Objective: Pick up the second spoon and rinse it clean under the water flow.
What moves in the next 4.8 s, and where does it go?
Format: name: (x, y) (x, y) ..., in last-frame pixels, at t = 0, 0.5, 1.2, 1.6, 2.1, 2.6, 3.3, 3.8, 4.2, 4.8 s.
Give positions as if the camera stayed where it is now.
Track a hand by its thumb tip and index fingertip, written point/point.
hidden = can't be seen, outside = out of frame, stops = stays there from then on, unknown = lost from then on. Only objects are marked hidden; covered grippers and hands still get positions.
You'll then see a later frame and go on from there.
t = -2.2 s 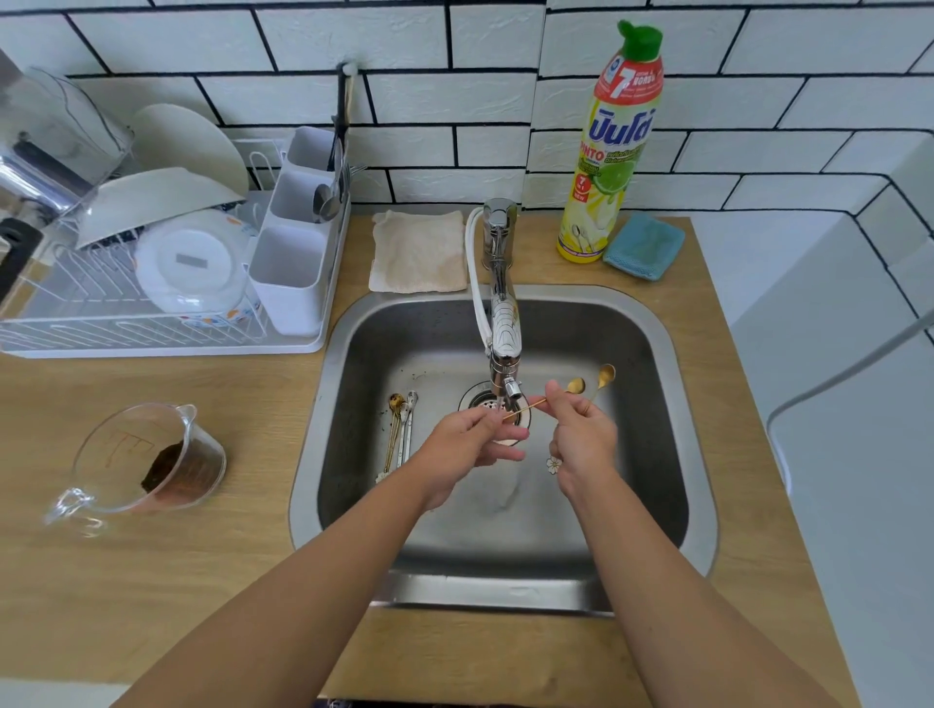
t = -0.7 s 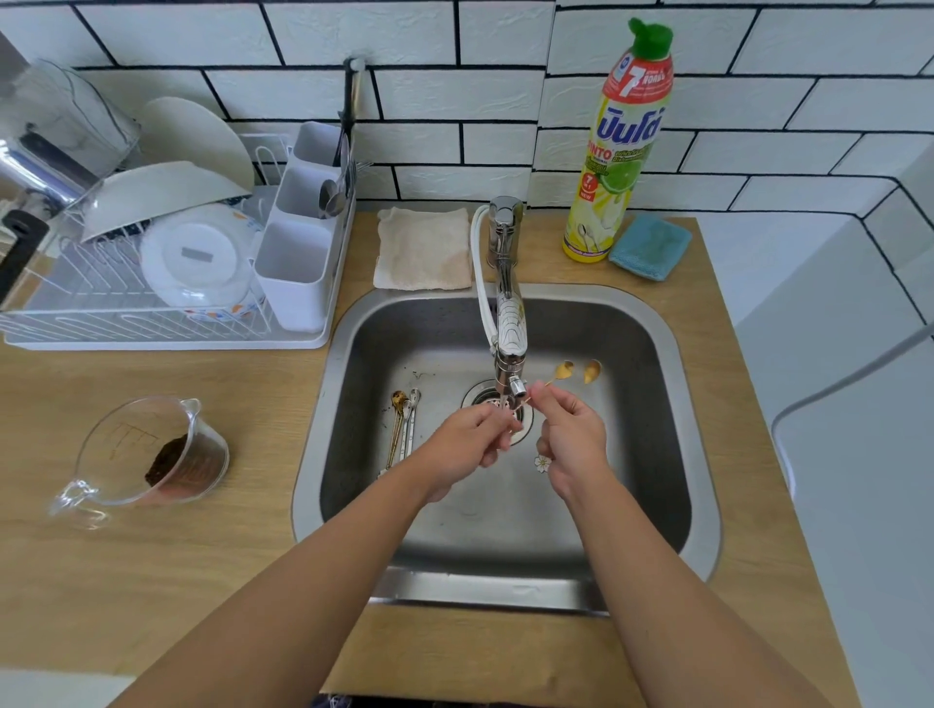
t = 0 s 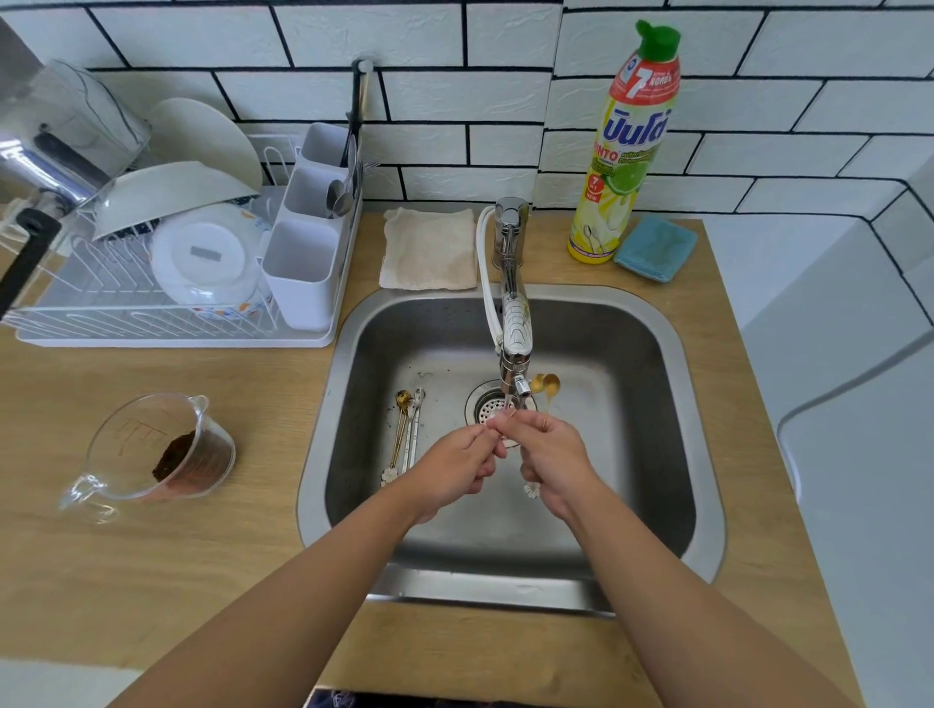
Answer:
gold spoon with flower handle: (509, 415) (506, 415) (507, 422) (503, 421) (495, 427) (505, 424) (502, 428) (489, 433) (492, 440) (471, 446)
left hand: (492, 429)/(502, 456) (486, 441)/(493, 459) (485, 432)/(482, 464) (482, 427)/(481, 459) (480, 430)/(477, 462) (486, 428)/(492, 465) (477, 430)/(467, 473) (475, 433)/(458, 471) (477, 452)/(472, 492) (442, 465)/(455, 482)
right hand: (493, 418)/(495, 421) (508, 405)/(505, 413) (513, 404)/(507, 413) (505, 409)/(502, 417) (486, 425)/(486, 431) (511, 400)/(504, 413) (517, 406)/(508, 419) (487, 419)/(481, 427) (508, 409)/(515, 410) (507, 408)/(494, 424)

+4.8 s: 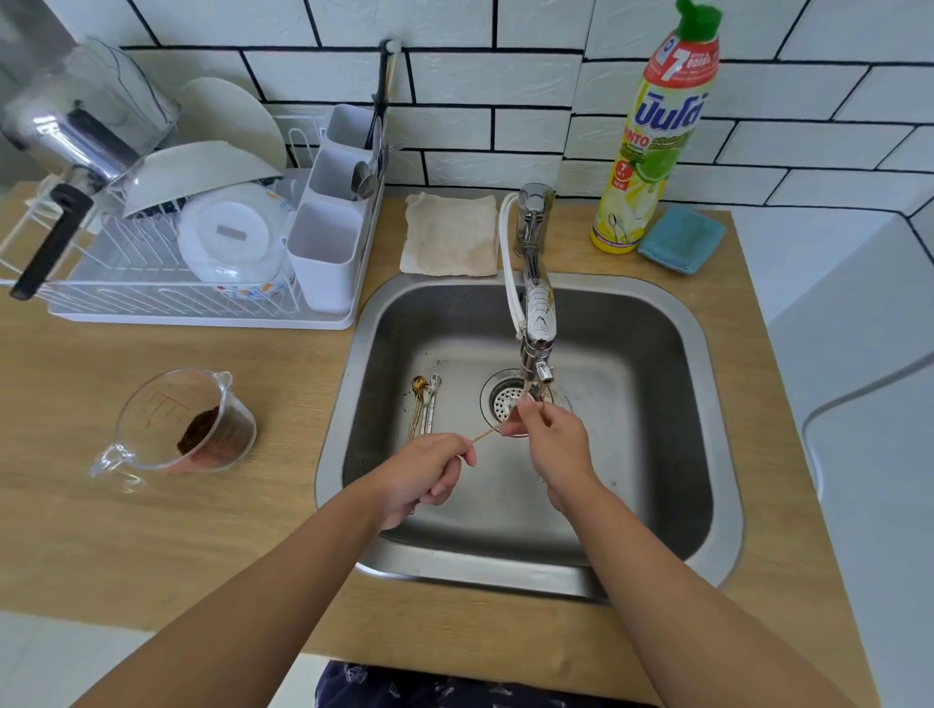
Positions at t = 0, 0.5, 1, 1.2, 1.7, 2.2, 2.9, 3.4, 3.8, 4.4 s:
gold spoon with flower handle: hidden hidden (564, 414) (560, 415) (551, 418) (562, 413) (554, 424) (548, 432) (596, 402) (603, 406)
gold spoon with flower handle: (487, 432) (493, 435) (495, 438) (494, 435) (497, 434) (502, 432) (498, 432) (512, 422) (566, 382) (574, 386)
left hand: (458, 450)/(472, 467) (472, 452)/(482, 468) (489, 453)/(498, 471) (483, 449)/(496, 466) (485, 449)/(495, 465) (489, 438)/(498, 462) (491, 442)/(492, 468) (498, 431)/(503, 457) (540, 396)/(550, 408) (530, 399)/(541, 405)
right hand: (524, 396)/(511, 412) (509, 406)/(506, 412) (533, 387)/(526, 409) (489, 423)/(500, 404) (511, 399)/(512, 403) (528, 392)/(530, 408) (509, 399)/(517, 408) (506, 406)/(505, 417) (562, 375)/(550, 385) (572, 377)/(561, 386)

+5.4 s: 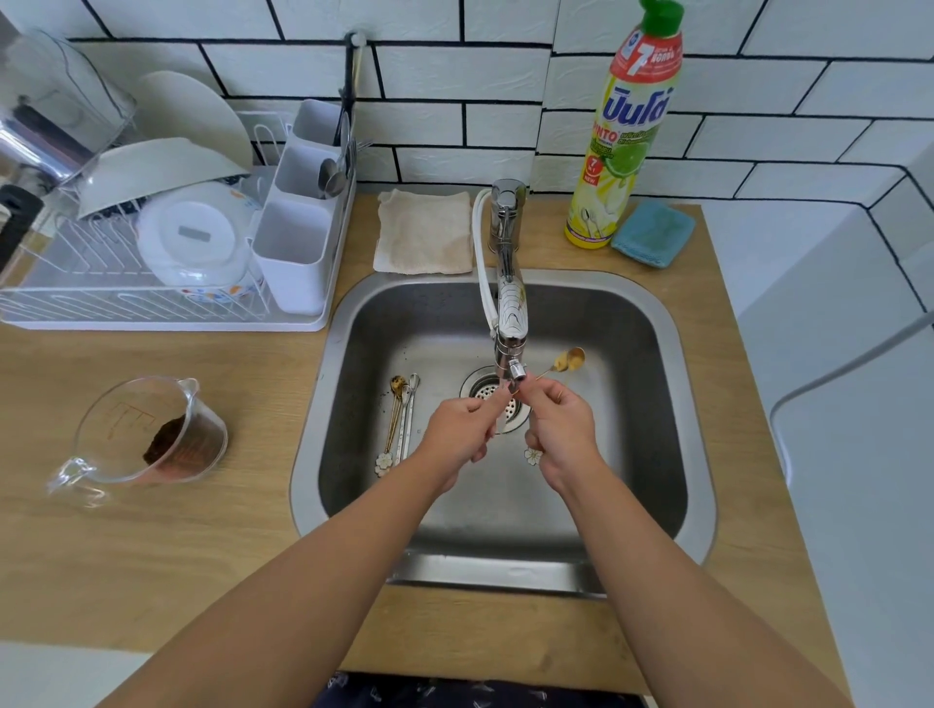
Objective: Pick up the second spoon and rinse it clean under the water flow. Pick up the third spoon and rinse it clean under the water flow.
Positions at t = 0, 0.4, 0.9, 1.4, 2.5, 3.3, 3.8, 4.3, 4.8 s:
gold spoon with flower handle: (556, 403) (566, 403) (560, 398) (560, 384) (563, 410) (538, 397) (541, 401) (532, 410) (529, 414)
gold spoon with flower handle: (525, 387) (534, 378) (530, 383) (544, 377) (552, 401) (528, 397) (531, 398) (539, 398) (546, 397)
long silver spoon: (401, 428) (401, 428) (401, 428) (401, 428) (409, 428) (478, 453) (477, 455) (468, 453) (460, 445)
left hand: (508, 384)/(493, 428) (508, 407)/(513, 416) (496, 406)/(512, 417) (513, 411)/(522, 427) (410, 433)/(401, 443) (488, 435)/(489, 447) (489, 437)/(487, 450) (480, 435)/(479, 445) (479, 424)/(488, 444)
right hand: (521, 374)/(519, 389) (528, 370)/(523, 388) (525, 369)/(522, 383) (546, 356)/(522, 370) (546, 369)/(534, 382) (508, 384)/(506, 392) (514, 385)/(502, 393) (493, 391)/(491, 385) (489, 391)/(489, 404)

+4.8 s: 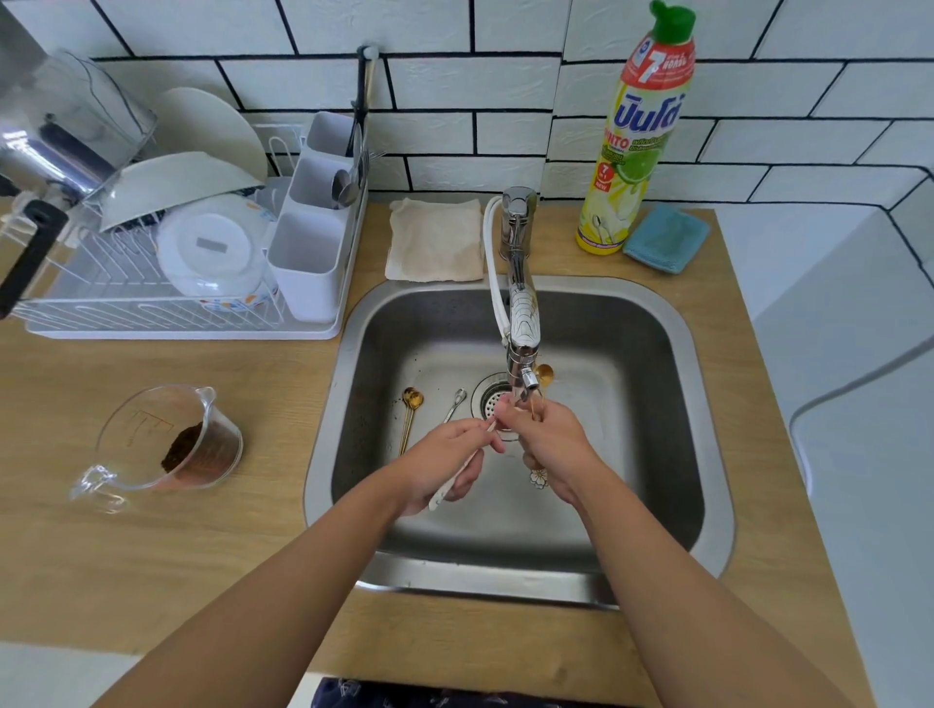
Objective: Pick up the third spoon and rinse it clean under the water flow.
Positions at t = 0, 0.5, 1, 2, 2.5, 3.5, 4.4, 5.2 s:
gold spoon with flower handle: (541, 422) (574, 407) (587, 410) (546, 414) (548, 419) (541, 422) (620, 407) (607, 402)
gold spoon with flower handle: (559, 405) (567, 404) (580, 406) (538, 412) (539, 416) hidden (615, 403) (602, 398)
long silver spoon: (473, 454) (521, 408) (533, 418) (481, 453) (467, 458) (465, 464) (561, 396) (550, 392)
left hand: (491, 432)/(500, 452) (503, 421)/(502, 451) (511, 424)/(517, 445) (493, 430)/(483, 474) (485, 444)/(491, 466) (487, 446)/(490, 466) (520, 407)/(528, 429) (507, 388)/(492, 437)
right hand: (500, 399)/(501, 412) (540, 376)/(533, 394) (552, 381)/(545, 396) (511, 395)/(508, 405) (518, 394)/(507, 403) (503, 402)/(511, 400) (588, 374)/(578, 387) (576, 364)/(572, 379)

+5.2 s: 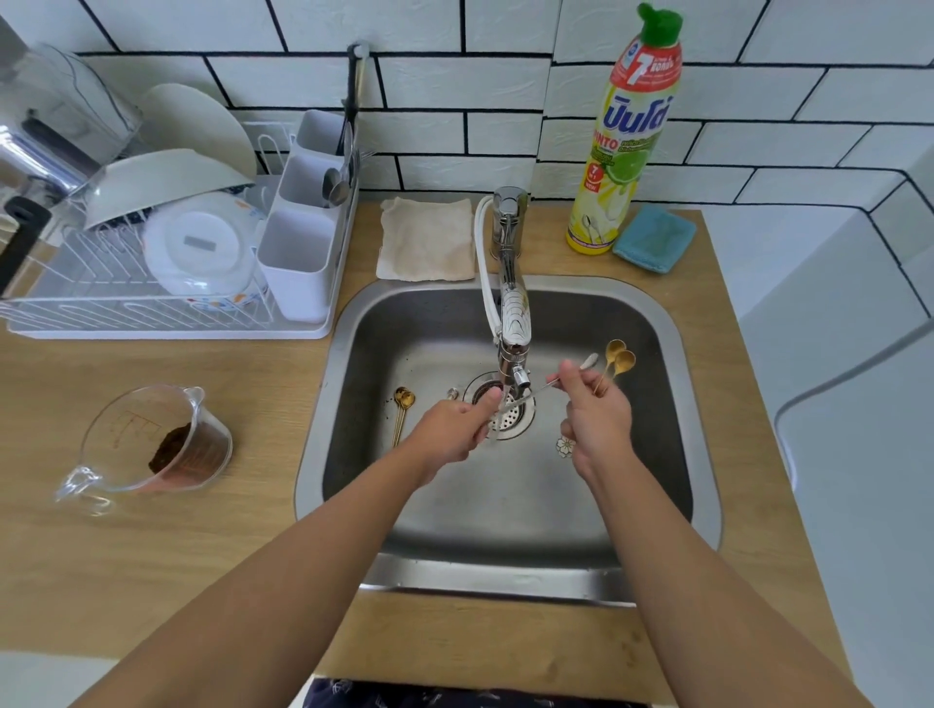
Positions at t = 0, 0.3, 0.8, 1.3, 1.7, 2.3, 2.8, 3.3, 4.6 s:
gold spoon with flower handle: (597, 400) (605, 405) (596, 401) (589, 392) (548, 417) (540, 417) (560, 412) (559, 416) (551, 410)
gold spoon with flower handle: (593, 396) (601, 401) (592, 397) (583, 388) (542, 412) (535, 414) (554, 409) (554, 412) (545, 406)
long silver spoon: (541, 390) (547, 388) (542, 387) (540, 378) (506, 408) (486, 422) (491, 418) (493, 419) (464, 449)
left hand: (499, 387)/(483, 435) (509, 391)/(492, 426) (524, 394)/(489, 433) (510, 386)/(497, 425) (496, 404)/(499, 431) (476, 420)/(478, 448) (469, 416)/(465, 448) (484, 424)/(479, 441) (456, 449)/(462, 474)
right hand: (566, 363)/(562, 378) (577, 364)/(568, 383) (565, 363)/(557, 380) (549, 363)/(548, 371) (504, 399)/(512, 402) (495, 395)/(501, 412) (521, 383)/(525, 402) (516, 393)/(514, 405) (518, 389)/(511, 397)

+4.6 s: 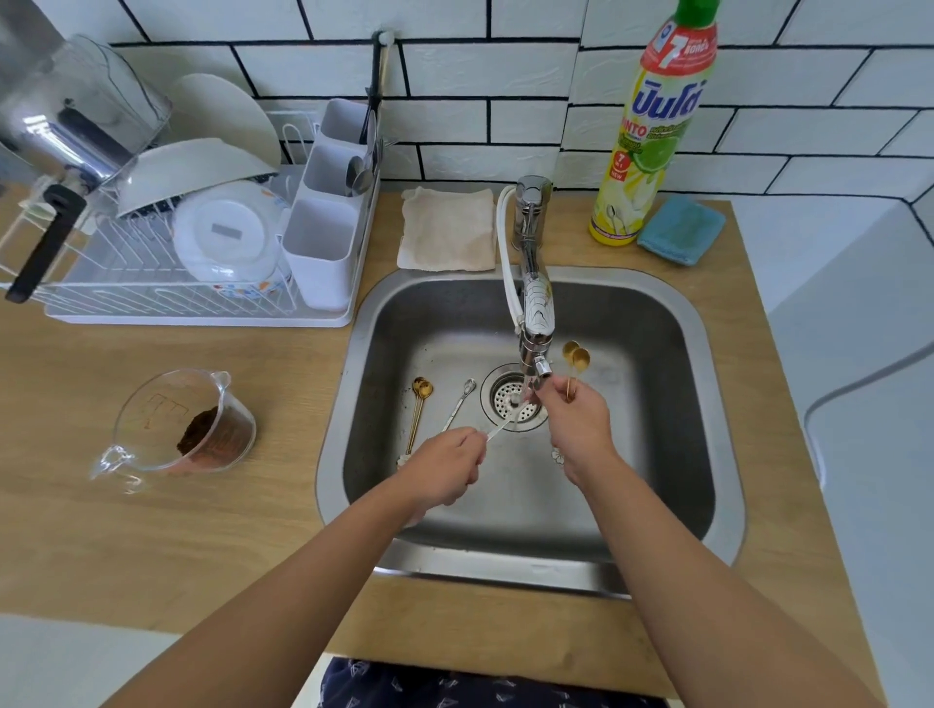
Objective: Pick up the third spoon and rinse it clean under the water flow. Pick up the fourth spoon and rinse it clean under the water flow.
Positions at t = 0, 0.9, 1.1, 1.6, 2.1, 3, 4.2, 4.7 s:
gold spoon with flower handle: (571, 403) (551, 405) (543, 410) (595, 393) (578, 389) (590, 416) hidden (552, 413)
gold spoon with flower handle: (565, 399) hidden hidden (591, 388) (576, 386) (586, 411) hidden hidden
long silver spoon: (483, 439) (478, 442) (479, 438) (558, 376) (579, 372) (591, 391) (523, 392) (539, 411)
long silver spoon: (445, 428) (445, 428) (445, 428) (445, 428) (445, 428) (464, 432) (481, 456) (486, 451)
left hand: (474, 439)/(480, 464) (486, 443)/(476, 464) (484, 437)/(476, 460) (502, 399)/(512, 425) (552, 410)/(549, 428) (463, 431)/(458, 439) (496, 425)/(505, 444) (513, 432)/(503, 460)
right hand: (538, 381)/(530, 389) (529, 377)/(513, 382) (508, 386)/(501, 391) (569, 358)/(554, 370) (567, 361)/(545, 375) (570, 383)/(563, 382) (501, 396)/(508, 395) (531, 383)/(514, 399)

